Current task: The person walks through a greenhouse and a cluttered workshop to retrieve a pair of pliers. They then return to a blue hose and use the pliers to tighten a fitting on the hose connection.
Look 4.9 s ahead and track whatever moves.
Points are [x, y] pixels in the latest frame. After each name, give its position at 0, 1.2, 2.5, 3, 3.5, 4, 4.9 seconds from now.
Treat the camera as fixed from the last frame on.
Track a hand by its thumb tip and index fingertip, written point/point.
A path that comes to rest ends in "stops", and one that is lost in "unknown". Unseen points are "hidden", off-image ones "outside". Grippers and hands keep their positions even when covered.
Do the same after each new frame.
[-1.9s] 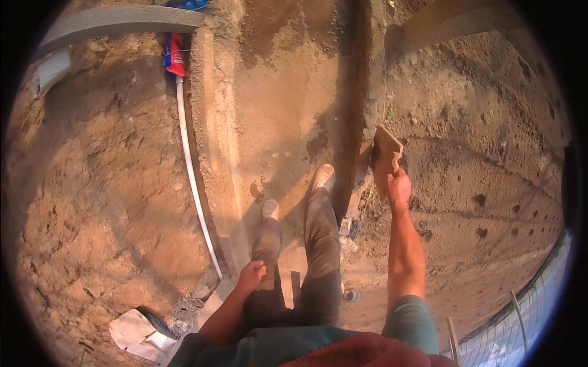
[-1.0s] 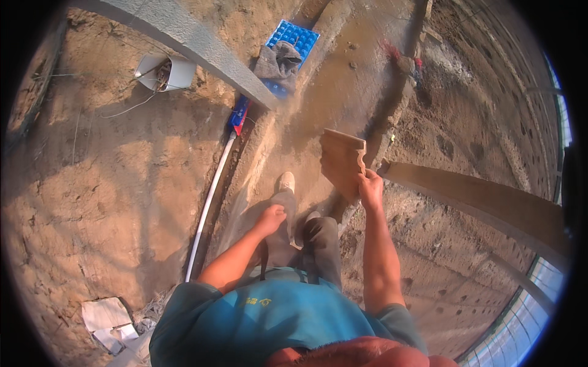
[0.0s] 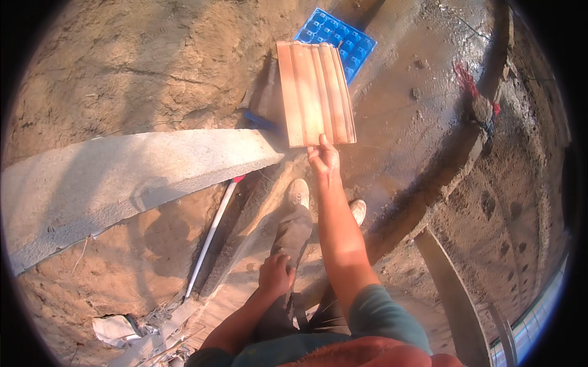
left hand: [293, 269]/[288, 257] [300, 267]/[293, 254] [326, 320]/[326, 311] [272, 364]/[275, 359] [273, 354]/[276, 350] [245, 363]/[248, 360] [227, 366]/[229, 365]
right hand: [322, 132]/[319, 128] [404, 245]/[405, 251] [273, 362]/[273, 359] [204, 344]/[204, 342] [207, 331]/[207, 330] [197, 350]/[199, 347] [191, 353]/[192, 351]

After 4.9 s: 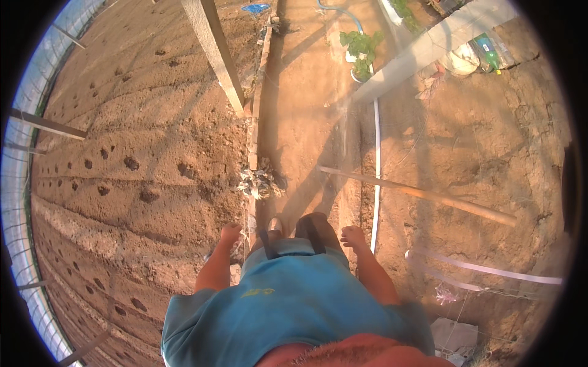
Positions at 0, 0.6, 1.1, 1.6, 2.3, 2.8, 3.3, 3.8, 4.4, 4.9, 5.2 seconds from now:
left hand: [240, 227]/[241, 229] [257, 125]/[257, 128] [277, 45]/[277, 49] [280, 10]/[279, 12] outside outside outside outside outside outside outside
right hand: [343, 229]/[342, 230] [352, 106]/[353, 110] [348, 69]/[351, 70] [332, 12]/[333, 16] outside outside outside outside outside outside outside

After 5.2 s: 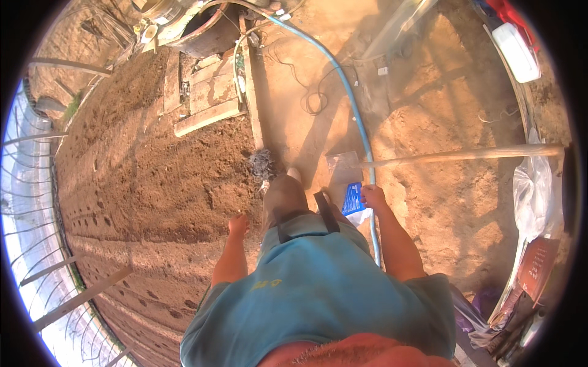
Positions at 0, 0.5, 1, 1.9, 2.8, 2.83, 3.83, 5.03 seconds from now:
white plug with dark cord: hidden [357, 82] [357, 82] [359, 81] [368, 81] [369, 81] [377, 72] [377, 71]
left hand: [246, 214]/[247, 213] [263, 81]/[263, 83] [315, 46]/[313, 46] [340, 68]/[340, 66] [334, 70]/[336, 69] [334, 69]/[336, 69] [386, 73]/[387, 75] [383, 70]/[384, 73]
right hand: [362, 189]/[362, 191] [346, 162]/[347, 165] [343, 110]/[340, 113] [332, 76]/[330, 80] [366, 89]/[364, 86] [367, 88]/[365, 84] [374, 73]/[373, 72] [374, 73]/[372, 71]

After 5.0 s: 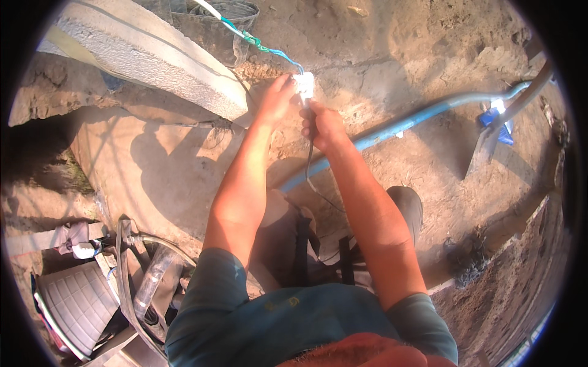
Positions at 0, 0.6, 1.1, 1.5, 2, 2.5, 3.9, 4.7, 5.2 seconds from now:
white plug with dark cord: [307, 94] [306, 94] [307, 93] [304, 92] [304, 91] [303, 90] [301, 89] [370, 127] [370, 127]
white power socket: [304, 82] [302, 83] [303, 81] [300, 81] [299, 80] [300, 81] [297, 79] [321, 66] [321, 66]
left hand: [294, 80]/[298, 76] [294, 84]/[294, 77] [294, 84]/[293, 78] [293, 84]/[291, 77] [292, 84]/[290, 76] [292, 84]/[289, 78] [287, 82]/[285, 73] [282, 179]/[271, 160] [470, 244]/[464, 213]
right hand: [312, 101]/[305, 107] [313, 98]/[306, 107] [315, 98]/[307, 106] [313, 98]/[306, 105] [313, 96]/[307, 104] [310, 95]/[303, 103] [301, 91]/[294, 106] [404, 221]/[396, 224] [459, 355]/[451, 360]

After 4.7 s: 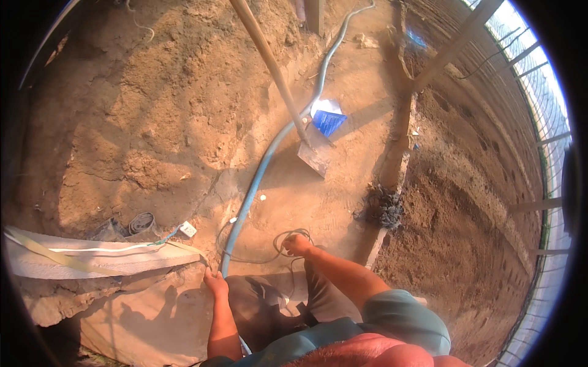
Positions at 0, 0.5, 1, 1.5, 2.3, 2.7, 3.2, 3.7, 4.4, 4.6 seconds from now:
left hand: [219, 271]/[208, 266] [278, 238]/[268, 230] [283, 216]/[285, 217] [359, 85]/[354, 88] unknown
right hand: [284, 242]/[286, 246] [425, 261]/[423, 269] [420, 234]/[418, 238] [438, 123]/[434, 127] [437, 55]/[435, 57] [433, 50]/[432, 51] [419, 20]/[419, 22] [413, 10]/[412, 12] [414, 1]/[413, 2] outside/[417, 1]

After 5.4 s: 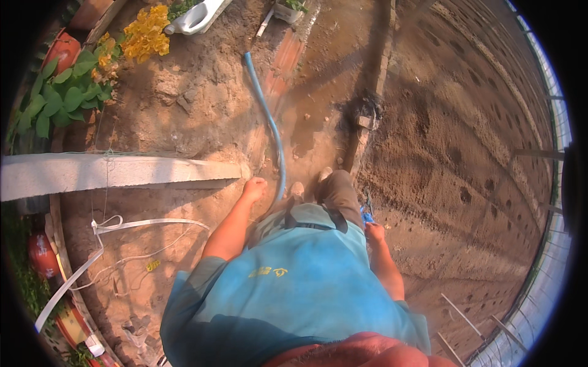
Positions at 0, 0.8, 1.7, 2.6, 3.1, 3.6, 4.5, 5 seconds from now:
blue hose: [274, 128] [274, 128] [274, 128] [254, 77] [266, 58] [262, 49] [259, 47] [260, 44]
left hand: [267, 183]/[265, 182] [277, 127]/[273, 130] [256, 77]/[248, 81] [260, 74]/[254, 78] [271, 58]/[266, 60] [267, 49]/[262, 53] [267, 48]/[263, 50] [267, 45]/[265, 47]
right hand: [366, 221]/[364, 223] [381, 76]/[381, 80] [337, 36]/[337, 41] [264, 26]/[265, 31] [262, 23]/[261, 26] [262, 21]/[262, 23] stops

